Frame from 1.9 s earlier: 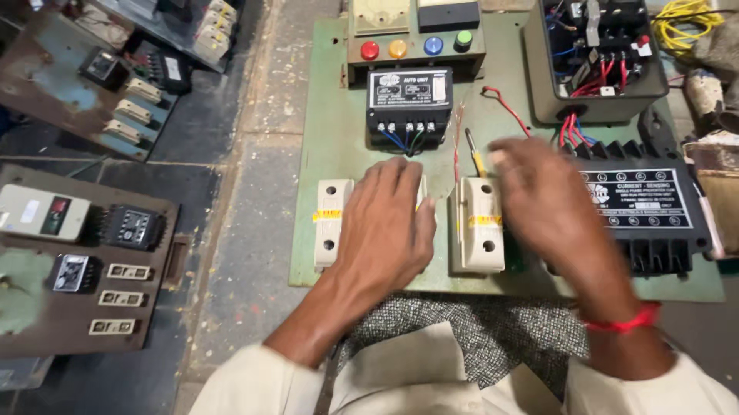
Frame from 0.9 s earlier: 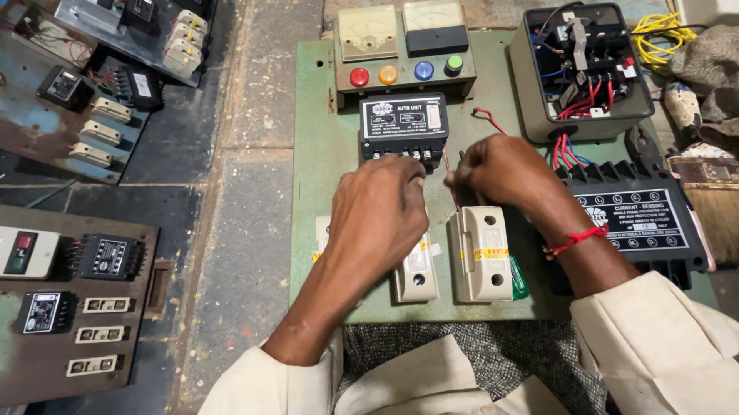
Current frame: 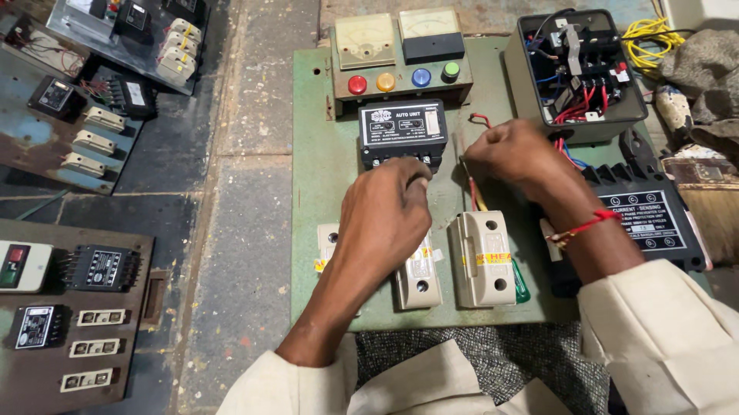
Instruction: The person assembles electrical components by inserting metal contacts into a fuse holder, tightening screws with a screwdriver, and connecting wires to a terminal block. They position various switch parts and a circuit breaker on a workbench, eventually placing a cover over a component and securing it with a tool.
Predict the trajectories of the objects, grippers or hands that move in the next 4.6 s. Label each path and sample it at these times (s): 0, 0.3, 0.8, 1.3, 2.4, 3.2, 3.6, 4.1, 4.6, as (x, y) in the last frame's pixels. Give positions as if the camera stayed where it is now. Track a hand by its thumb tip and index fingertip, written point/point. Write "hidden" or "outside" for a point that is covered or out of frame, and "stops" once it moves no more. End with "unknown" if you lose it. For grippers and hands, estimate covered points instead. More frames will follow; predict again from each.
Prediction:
stripped copper wire: (465, 165) (474, 154) (469, 158) (467, 152) (451, 136) (497, 128) (535, 156) (527, 161) (496, 146)
left hand: (418, 183)/(426, 175) (437, 167)/(443, 157) (478, 171)/(477, 181) (458, 171)/(457, 185) (446, 161)/(443, 166) (493, 151)/(503, 148) (526, 172)/(534, 176) (515, 180)/(521, 185) (483, 163)/(490, 175)
right hand: (469, 154)/(471, 165) (478, 148)/(478, 159) (472, 159)/(473, 167) (493, 166)/(491, 159) (445, 200)/(441, 209) (581, 157)/(567, 151) (540, 196)/(525, 194) (515, 208)/(503, 210) (562, 216)/(552, 207)

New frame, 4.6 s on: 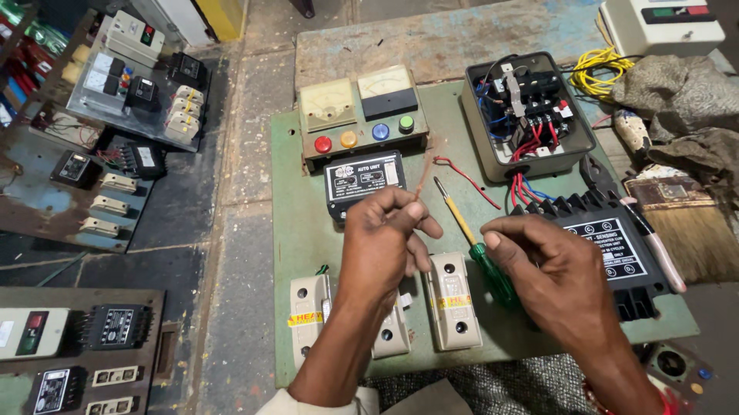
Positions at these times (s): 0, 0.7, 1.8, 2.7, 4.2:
stripped copper wire: (419, 190) (455, 240) (468, 246) (483, 278) (500, 283)
left hand: (418, 203)/(426, 213) (448, 247)/(451, 264) (442, 261)/(443, 272) (438, 296)/(458, 280) (459, 295)/(480, 276)
right hand: (493, 241)/(487, 233) (483, 244)/(468, 222) (515, 210)/(511, 185) (525, 268)/(506, 308) (534, 314)/(505, 297)

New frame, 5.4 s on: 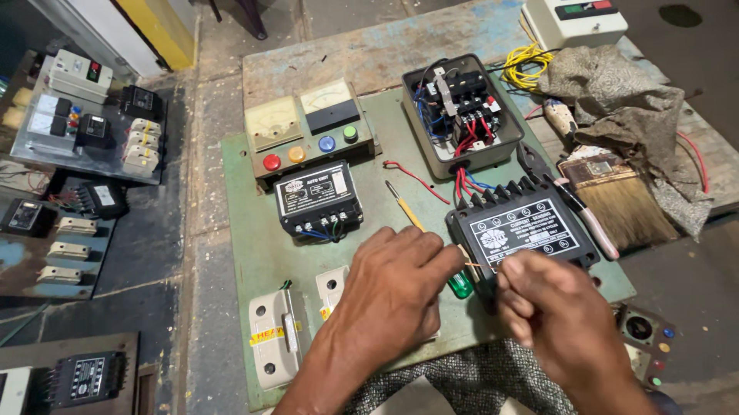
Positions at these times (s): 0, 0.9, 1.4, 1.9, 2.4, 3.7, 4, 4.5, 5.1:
stripped copper wire: (473, 265) (474, 262) (478, 285) (485, 274) (486, 271) (531, 276) (527, 264) outside hidden
left hand: (425, 286)/(451, 265) (426, 276)/(457, 258) (432, 296)/(455, 274) (433, 286)/(468, 265) (423, 286)/(467, 259) (453, 276)/(499, 252) (467, 277)/(513, 244) (723, 301)/outside outside
right hand: (521, 261)/(508, 285) (521, 290)/(536, 247) (519, 295)/(502, 294) (520, 285)/(521, 270) (533, 301)/(543, 270) (541, 311)/(598, 261) (566, 283)/(558, 294) outside (732, 322)/(736, 315)

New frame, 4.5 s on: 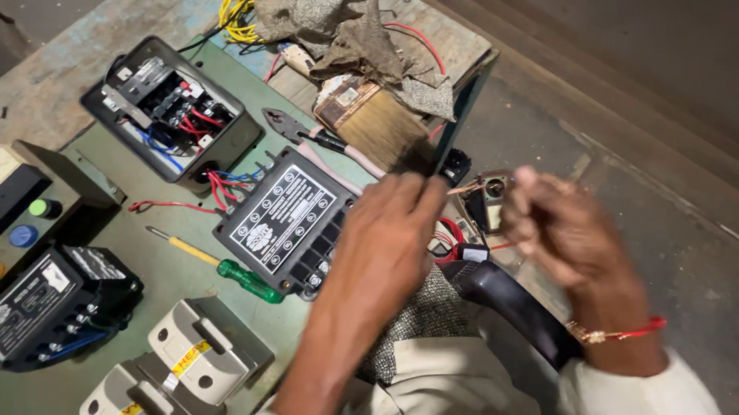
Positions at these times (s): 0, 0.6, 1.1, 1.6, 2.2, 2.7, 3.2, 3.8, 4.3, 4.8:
green-handled yellow screwdriver: (215, 262) (215, 262) (215, 262) (215, 262) (135, 245) (147, 245) (139, 236) (363, 71) stops
short red wire: (176, 205) (176, 205) (176, 205) (176, 205) (176, 205) (122, 246) (73, 219) hidden hidden hidden
left hand: (418, 233)/(436, 186) (466, 227)/(467, 172) (299, 372)/(220, 305) (178, 405)/(94, 380) (175, 403)/(59, 411) (184, 406)/(65, 409) (183, 393)/(84, 372) (239, 327)/(181, 283) (225, 362)/(100, 365) (227, 365)/(118, 376)
right hand: (526, 174)/(526, 208) (494, 189)/(499, 176) (277, 312)/(272, 197) (148, 358)/(142, 299) (133, 274)/(130, 264) (150, 272)/(152, 266) (88, 259)/(115, 242) (349, 70)/(350, 54) (308, 241)/(305, 165) (298, 321)/(245, 242)

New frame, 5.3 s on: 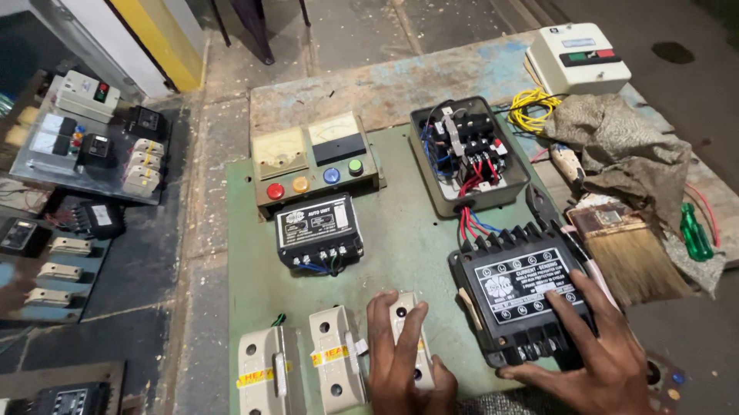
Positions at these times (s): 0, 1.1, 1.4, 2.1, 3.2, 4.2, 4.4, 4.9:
green panel board with electrical components: (413, 254) (413, 254) (413, 254) (402, 256) (382, 217) (348, 200) (357, 193) (341, 180)
pink-handled pliers: (560, 234) (560, 234) (560, 234) (560, 234) (560, 234) (475, 253) (483, 246) (530, 230)
left hand: (435, 363)/(422, 306) (415, 372)/(399, 310) (352, 367)/(330, 324) (273, 376)/(228, 350) (230, 276)/(201, 252) (469, 273)/(420, 204) (466, 272)/(427, 199) (397, 281)/(390, 204)
right hand: (510, 368)/(555, 293) (494, 387)/(550, 321) outside/(481, 342) (359, 398)/(375, 315) (306, 314)/(334, 248) (466, 223)/(468, 202) (467, 237)/(470, 212) (515, 211)/(516, 193)

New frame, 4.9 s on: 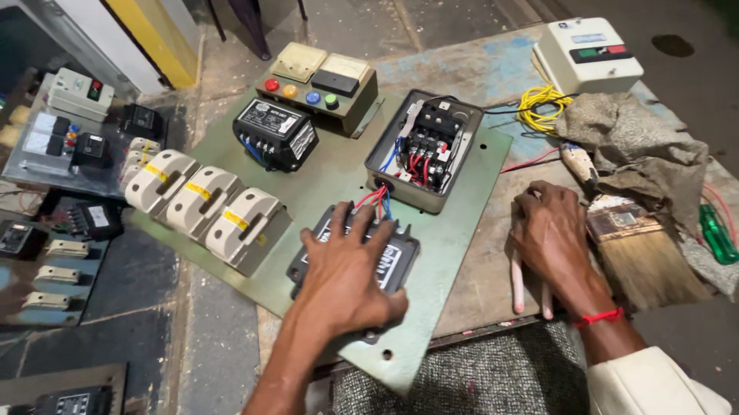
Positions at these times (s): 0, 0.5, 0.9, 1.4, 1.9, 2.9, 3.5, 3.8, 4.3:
green panel board with electrical components: (337, 194) (324, 201) (322, 196) (298, 212) (298, 205) (297, 203) (297, 203) (298, 197) (302, 203)
thin black wire: (497, 111) (497, 111) (497, 111) (497, 111) (497, 111) (505, 34) (484, 104) stops
left hand: (396, 303)/(388, 220) (376, 306)/(372, 225) (351, 312)/(357, 236) (339, 333)/(318, 235) (316, 327)/(306, 233) (407, 254)/(355, 188) (414, 224)/(359, 134) (405, 222)/(370, 130) (400, 233)/(371, 138)
right hand: (518, 223)/(520, 203) (456, 135)/(468, 114) (467, 144)/(476, 124) (454, 165)/(464, 147) (449, 172)/(460, 149) (502, 56)/(500, 66) (455, 126)/(462, 121) (456, 151)/(459, 163) (460, 156)/(463, 173)

